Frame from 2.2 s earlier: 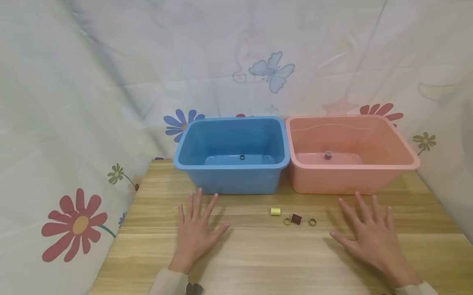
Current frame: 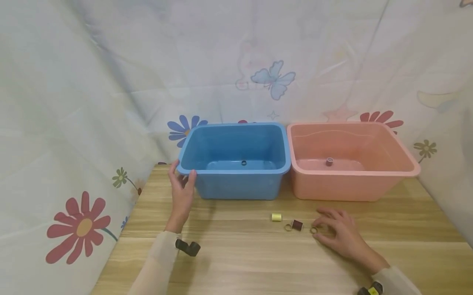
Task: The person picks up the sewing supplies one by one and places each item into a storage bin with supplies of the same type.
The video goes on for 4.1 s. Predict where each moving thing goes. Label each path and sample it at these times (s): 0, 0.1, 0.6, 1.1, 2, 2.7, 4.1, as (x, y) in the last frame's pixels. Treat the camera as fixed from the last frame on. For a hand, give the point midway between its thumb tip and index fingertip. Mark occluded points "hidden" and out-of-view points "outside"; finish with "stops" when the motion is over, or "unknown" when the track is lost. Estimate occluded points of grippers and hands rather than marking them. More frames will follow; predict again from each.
dark brass thimble ring: (313, 230) (313, 231) (315, 225) (312, 217) (300, 178) (287, 146) (252, 130)
right hand: (307, 229) (307, 229) (308, 223) (306, 215) (293, 179) (279, 148) (247, 131)

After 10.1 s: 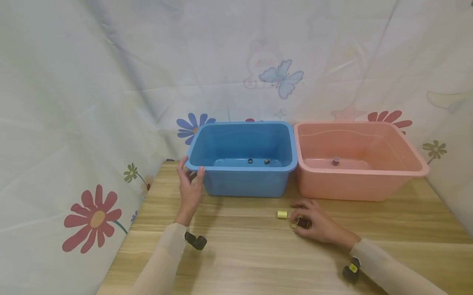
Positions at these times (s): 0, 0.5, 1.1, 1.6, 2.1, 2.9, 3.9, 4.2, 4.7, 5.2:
gold thimble ring: (293, 225) (294, 225) (293, 220) (291, 218) (291, 217) (284, 204) (276, 160) (271, 150) (265, 140) (257, 132)
dark brown thread spool: (304, 223) (304, 223) (300, 231) (299, 236) stops
right hand: (287, 224) (287, 224) (286, 219) (285, 217) (284, 216) (279, 206) (270, 162) (265, 152) (258, 142) (251, 133)

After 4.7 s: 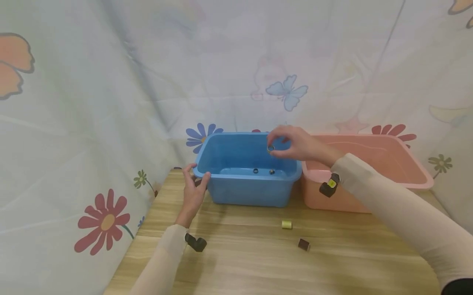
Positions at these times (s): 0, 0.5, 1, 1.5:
gold thimble ring: (271, 148) (263, 140) (257, 137) (250, 137)
right hand: (264, 150) (257, 142) (250, 138) (245, 139)

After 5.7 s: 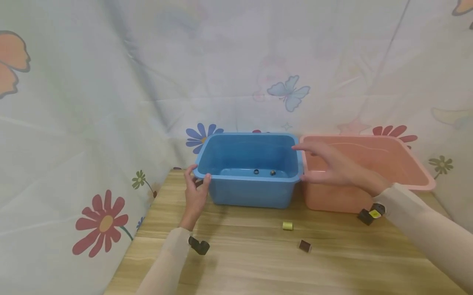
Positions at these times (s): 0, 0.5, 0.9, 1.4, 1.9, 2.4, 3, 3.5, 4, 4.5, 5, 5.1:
right hand: (291, 162) (306, 176) (311, 191) (307, 209) (302, 219) (298, 227) (297, 239) stops

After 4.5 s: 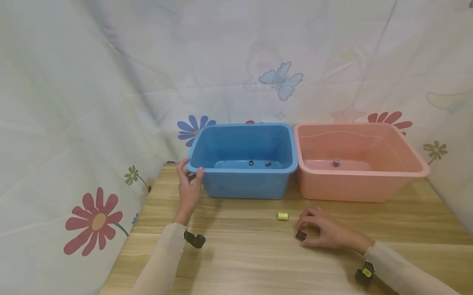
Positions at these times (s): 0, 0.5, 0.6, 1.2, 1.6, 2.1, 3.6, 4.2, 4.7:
dark brown thread spool: (301, 235) (301, 235) (301, 234) (306, 223) (309, 214) (316, 195) (328, 136) (330, 130) (332, 127)
right hand: (293, 234) (293, 233) (293, 232) (298, 222) (301, 214) (307, 195) (321, 139) (322, 133) (323, 130)

